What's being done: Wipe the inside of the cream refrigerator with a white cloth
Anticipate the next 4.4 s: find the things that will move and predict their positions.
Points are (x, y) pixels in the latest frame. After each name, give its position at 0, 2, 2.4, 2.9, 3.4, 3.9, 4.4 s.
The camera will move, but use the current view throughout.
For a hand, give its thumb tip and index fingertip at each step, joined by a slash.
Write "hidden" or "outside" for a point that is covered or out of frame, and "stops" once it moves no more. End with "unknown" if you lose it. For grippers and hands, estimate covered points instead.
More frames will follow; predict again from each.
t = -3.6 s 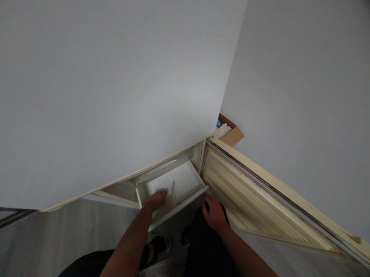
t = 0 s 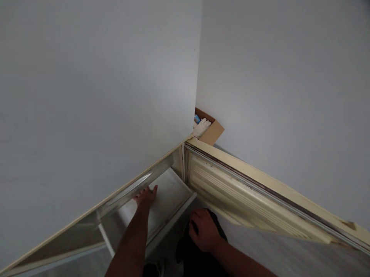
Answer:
white cloth: (151, 202) (155, 202) (167, 196) (174, 193) (164, 199) (143, 210) (159, 202)
left hand: (157, 187)/(146, 187) (155, 198)/(150, 188) (170, 194)/(163, 184) (174, 182)/(167, 174) (168, 199)/(163, 187) (150, 220)/(143, 210) (173, 198)/(158, 191)

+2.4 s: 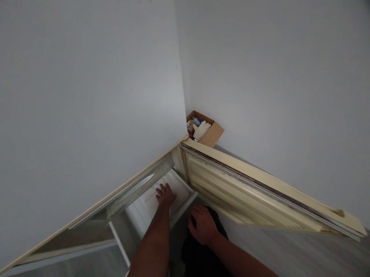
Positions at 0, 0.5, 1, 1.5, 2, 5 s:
white cloth: (170, 196) (176, 193) (167, 199) (148, 210) (163, 202) hidden
left hand: (173, 194)/(166, 185) (176, 183)/(169, 175) (171, 199)/(166, 188) (155, 219)/(148, 210) (175, 199)/(161, 192) unknown
right hand: (191, 221)/(191, 220) (191, 220)/(191, 218) (192, 220)/(192, 220) (188, 222)/(188, 221) (187, 223)/(186, 221) (168, 246)/(170, 239)

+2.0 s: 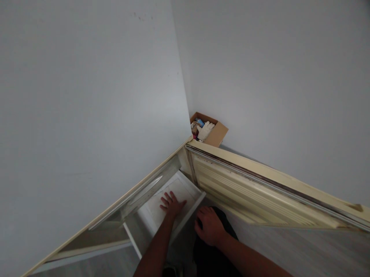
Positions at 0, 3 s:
right hand: (197, 222)/(196, 221) (180, 245)/(182, 238)

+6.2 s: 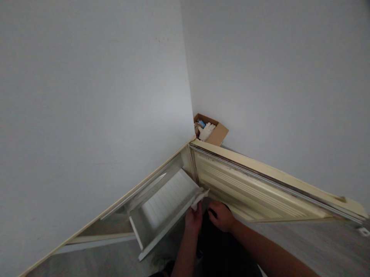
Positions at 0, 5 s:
white cloth: (199, 200) (166, 221)
left hand: (192, 204)/(194, 195) (171, 224)/(169, 228)

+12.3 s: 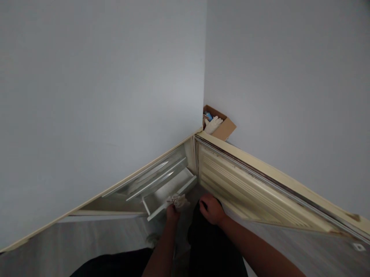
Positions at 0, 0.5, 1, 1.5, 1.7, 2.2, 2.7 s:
white cloth: (179, 202) (182, 204) (187, 208) (196, 202) (194, 202) (199, 207) (196, 214)

